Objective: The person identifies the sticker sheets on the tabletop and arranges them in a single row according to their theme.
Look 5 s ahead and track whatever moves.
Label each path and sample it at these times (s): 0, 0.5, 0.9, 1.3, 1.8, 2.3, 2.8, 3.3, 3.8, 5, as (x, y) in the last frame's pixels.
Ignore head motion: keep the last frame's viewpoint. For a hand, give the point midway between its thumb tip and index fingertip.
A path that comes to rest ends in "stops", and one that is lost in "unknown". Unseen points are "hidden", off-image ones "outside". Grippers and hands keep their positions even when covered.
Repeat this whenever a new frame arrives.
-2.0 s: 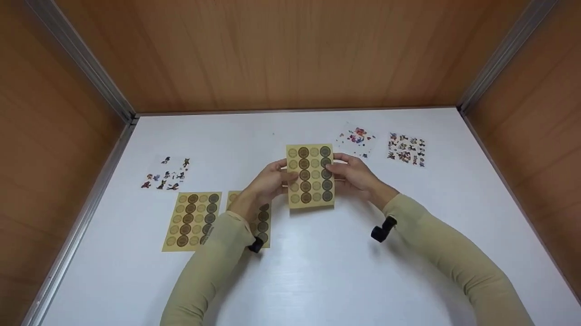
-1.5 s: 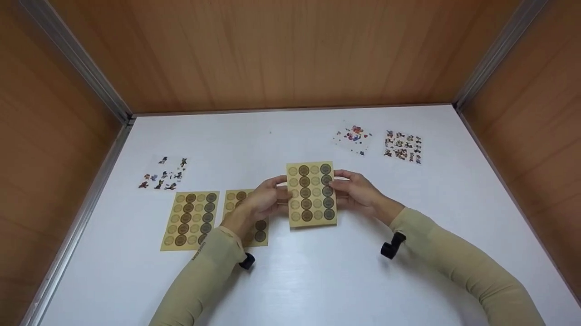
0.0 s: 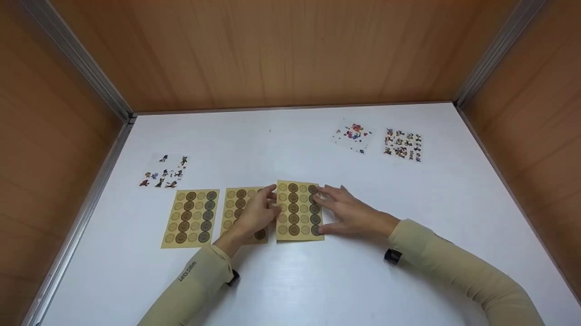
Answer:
clear sheet of cartoon character stickers: (165, 171) (165, 171) (165, 171) (165, 171) (165, 171) (165, 171) (165, 171) (167, 171) (166, 171) (192, 159)
left hand: (274, 197) (275, 200) (289, 222) (288, 221) (287, 222) (287, 222) (262, 196) (174, 168) (144, 173) (179, 159)

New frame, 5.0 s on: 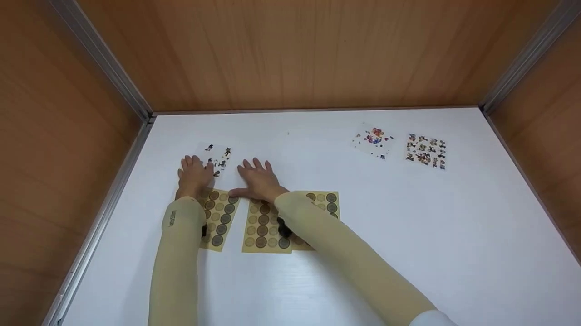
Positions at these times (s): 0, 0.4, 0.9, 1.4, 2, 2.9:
clear sheet of cartoon character stickers: (211, 161) (232, 158) (270, 152) (290, 150) (294, 148) (298, 148)
left hand: (198, 160) (218, 156) (252, 154) (275, 154) (278, 154) (283, 156)
right hand: (229, 179) (247, 165) (270, 158) (293, 155) (300, 151) (304, 141)

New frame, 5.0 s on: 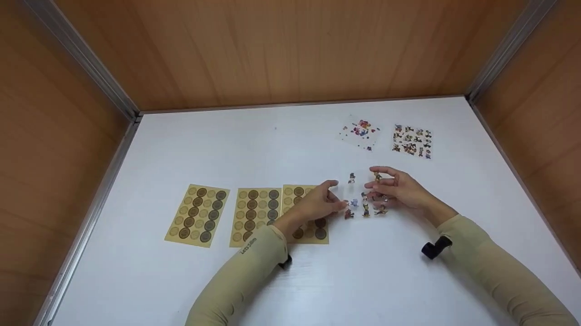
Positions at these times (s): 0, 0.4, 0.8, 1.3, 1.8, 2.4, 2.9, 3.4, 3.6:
clear sheet of cartoon character stickers: (365, 195) (368, 195) (368, 200) (368, 202) (367, 203) stops
left hand: (339, 194) (341, 195) (340, 196) (340, 195) (341, 196) (343, 204) (345, 205) (350, 177) (348, 161)
right hand: (368, 178) (373, 178) (373, 183) (371, 187) (373, 190) (372, 191) (373, 192) (376, 177) (376, 162)

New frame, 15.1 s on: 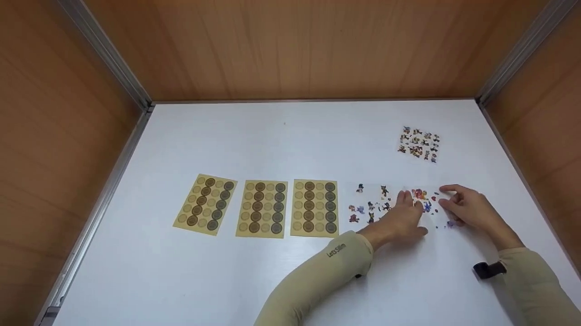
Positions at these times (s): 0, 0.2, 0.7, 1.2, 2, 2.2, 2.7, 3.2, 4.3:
right hand: (435, 197) (435, 197) (433, 197) (434, 197) (435, 201) (435, 201) (434, 198) (439, 175) (422, 148)

